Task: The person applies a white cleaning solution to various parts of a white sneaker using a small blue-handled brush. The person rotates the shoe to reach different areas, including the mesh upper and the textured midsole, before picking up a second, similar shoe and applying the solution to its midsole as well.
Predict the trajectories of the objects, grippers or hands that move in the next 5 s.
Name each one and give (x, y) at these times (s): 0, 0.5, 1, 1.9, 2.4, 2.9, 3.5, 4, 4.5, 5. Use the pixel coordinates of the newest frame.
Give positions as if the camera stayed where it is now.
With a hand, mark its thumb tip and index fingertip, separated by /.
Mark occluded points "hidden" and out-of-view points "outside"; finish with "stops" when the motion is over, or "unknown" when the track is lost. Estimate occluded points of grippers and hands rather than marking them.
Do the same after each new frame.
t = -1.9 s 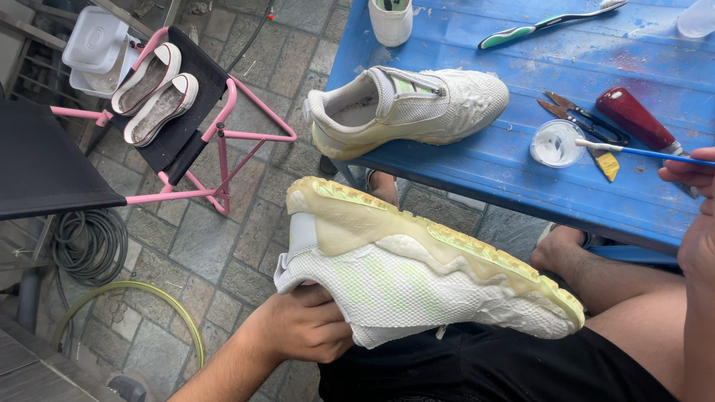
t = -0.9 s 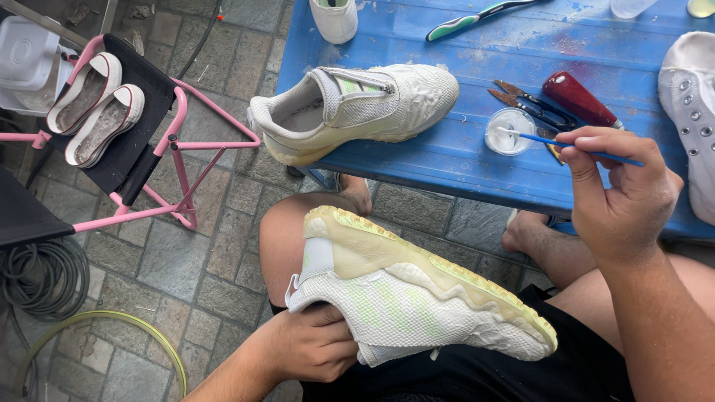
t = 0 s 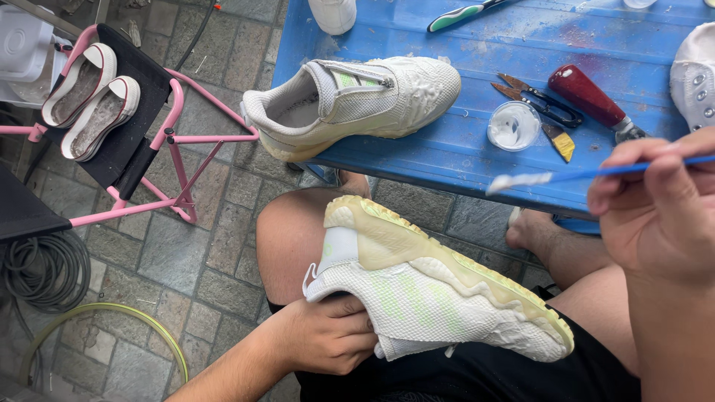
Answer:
white mesh sneaker with yellowish sole: (427, 290) (441, 297) (441, 299) (406, 279) (398, 277) (397, 278) (382, 276) (385, 276) (395, 282) (409, 290)
small blue-handled paintbrush: (609, 171) (533, 261) (546, 256) (591, 276) (595, 307) (587, 275) (640, 155) (607, 134) (585, 126) (570, 233)
left hand: (370, 341)/(373, 329) (382, 347)/(388, 334) (381, 348)/(388, 336) (347, 337)/(348, 324) (344, 333)/(351, 318) (340, 334)/(347, 320) (329, 335)/(335, 322) (335, 335)/(337, 325) (344, 339)/(343, 332) (351, 343)/(357, 332)
right hand: (663, 169)/(660, 172) (561, 267)/(563, 244) (570, 258)/(575, 244) (615, 274)/(628, 248) (595, 305)/(619, 272) (607, 274)/(629, 248) (661, 173)/(673, 169) (605, 125)/(623, 128) (606, 118)/(615, 113) (610, 220)/(614, 206)

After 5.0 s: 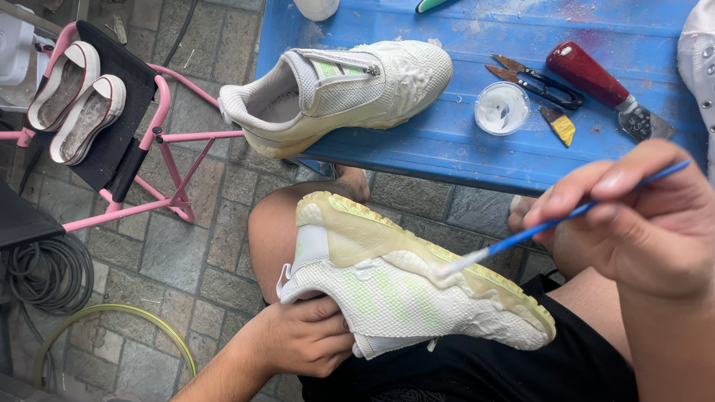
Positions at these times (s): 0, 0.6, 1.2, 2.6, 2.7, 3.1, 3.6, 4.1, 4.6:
small blue-handled paintbrush: (564, 218) (575, 254) (574, 268) (574, 106) (581, 106) (588, 103) (509, 245) (520, 237) (582, 261)
right hand: (606, 202)/(610, 187) (595, 254)/(592, 230) (572, 266)/(568, 247) (595, 92)/(594, 90) (603, 91)/(602, 90) (623, 95)/(615, 96) (534, 253)/(529, 239) (540, 249)/(537, 231) (602, 254)/(595, 241)

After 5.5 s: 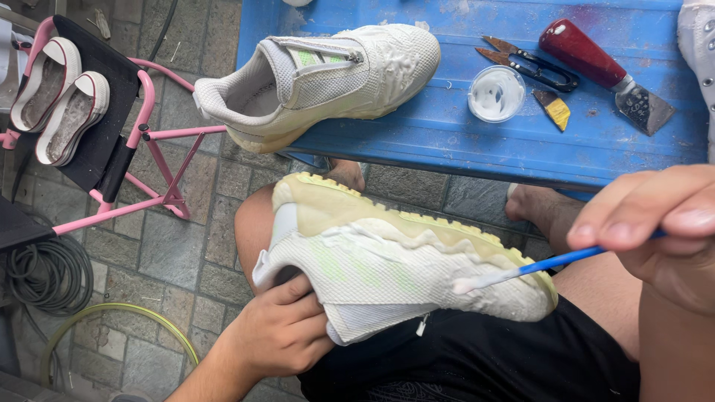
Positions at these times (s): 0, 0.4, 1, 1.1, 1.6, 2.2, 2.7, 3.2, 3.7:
white mesh sneaker with yellowish sole: (391, 265) (363, 235) (380, 255) (383, 256) (386, 252) (214, 266) (244, 211) (269, 222) (274, 217)
small blue-handled paintbrush: (587, 252) (622, 219) (606, 257) (607, 261) (621, 239) (660, 103) (551, 90) (515, 91) (506, 78)
left hand: (330, 335)/(343, 318) (324, 326)/(324, 290) (329, 314)/(335, 278) (328, 313)/(337, 279) (340, 332)/(340, 295) (167, 344)/(150, 302) (244, 235)/(240, 234) (271, 230)/(267, 229) (276, 226)/(271, 225)
right hand: (690, 238)/(672, 227) outside/(704, 205) (667, 249)/(667, 231) (656, 253)/(656, 234) outside outside (568, 115)/(583, 122) (520, 120)/(553, 104) (487, 115)/(543, 34)

